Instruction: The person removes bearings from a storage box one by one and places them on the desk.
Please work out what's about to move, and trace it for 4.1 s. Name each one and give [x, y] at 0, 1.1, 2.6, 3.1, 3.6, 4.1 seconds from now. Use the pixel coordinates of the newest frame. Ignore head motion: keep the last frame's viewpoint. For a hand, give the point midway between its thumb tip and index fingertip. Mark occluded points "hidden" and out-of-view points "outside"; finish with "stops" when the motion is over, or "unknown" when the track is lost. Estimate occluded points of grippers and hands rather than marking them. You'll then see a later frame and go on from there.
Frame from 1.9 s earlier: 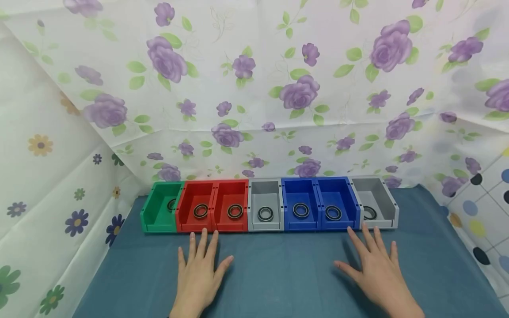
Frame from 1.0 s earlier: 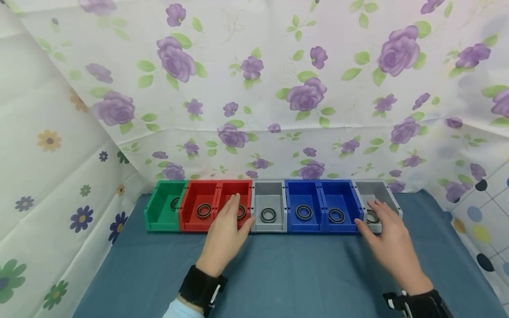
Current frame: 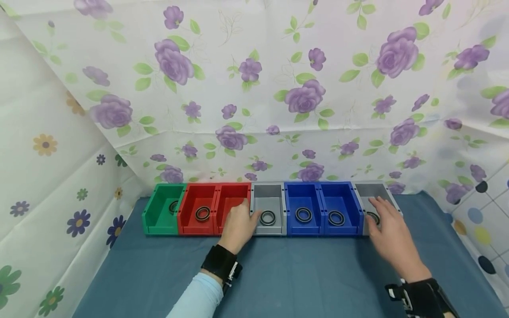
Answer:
left hand: [252, 204] [253, 214] stops

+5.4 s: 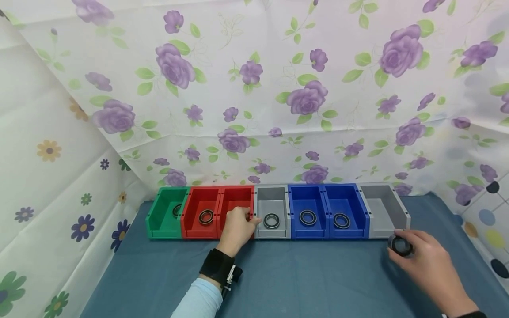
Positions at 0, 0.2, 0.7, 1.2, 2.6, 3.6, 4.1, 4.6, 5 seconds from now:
black and silver ring bearing: [401, 246] [401, 250] [400, 260] [399, 258] hidden hidden [400, 258] stops
right hand: [385, 241] [384, 247] [383, 257] [383, 255] [356, 219] [330, 208] [329, 210] [331, 214] [331, 218]

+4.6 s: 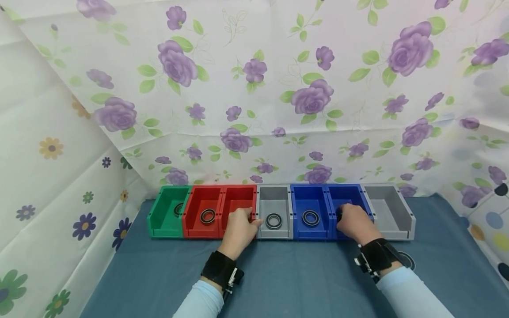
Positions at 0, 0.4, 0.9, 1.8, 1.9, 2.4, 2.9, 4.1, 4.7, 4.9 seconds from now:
black and silver ring bearing: [340, 214] [341, 214] [340, 214] [343, 216] [343, 214] [350, 210] [361, 215] [368, 252] [369, 257] [369, 257]
right hand: [334, 215] [334, 218] [334, 219] [334, 214] [333, 213] [336, 206] [347, 211] [354, 248] [355, 254] [355, 254]

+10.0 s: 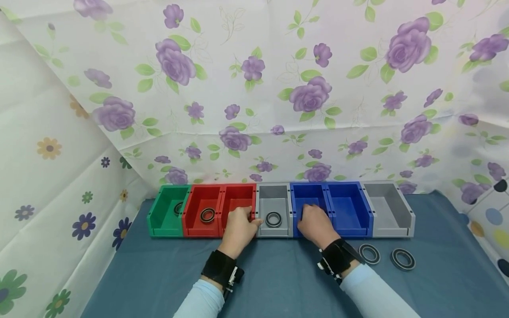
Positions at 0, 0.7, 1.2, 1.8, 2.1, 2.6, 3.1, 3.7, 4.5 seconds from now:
black and silver ring bearing: hidden hidden [301, 214] [302, 213] [305, 210] [312, 204] [328, 211] [344, 230] [343, 248]
right hand: [296, 213] [297, 218] [296, 215] [295, 210] [295, 206] [300, 202] [315, 208] [329, 225] [328, 244]

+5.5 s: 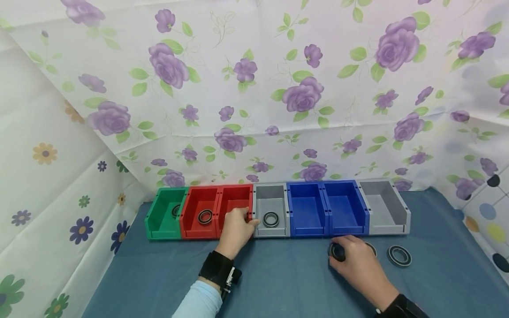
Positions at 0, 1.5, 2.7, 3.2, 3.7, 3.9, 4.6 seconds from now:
right hand: [325, 247] [326, 246] [277, 219] [263, 211] [259, 216] stops

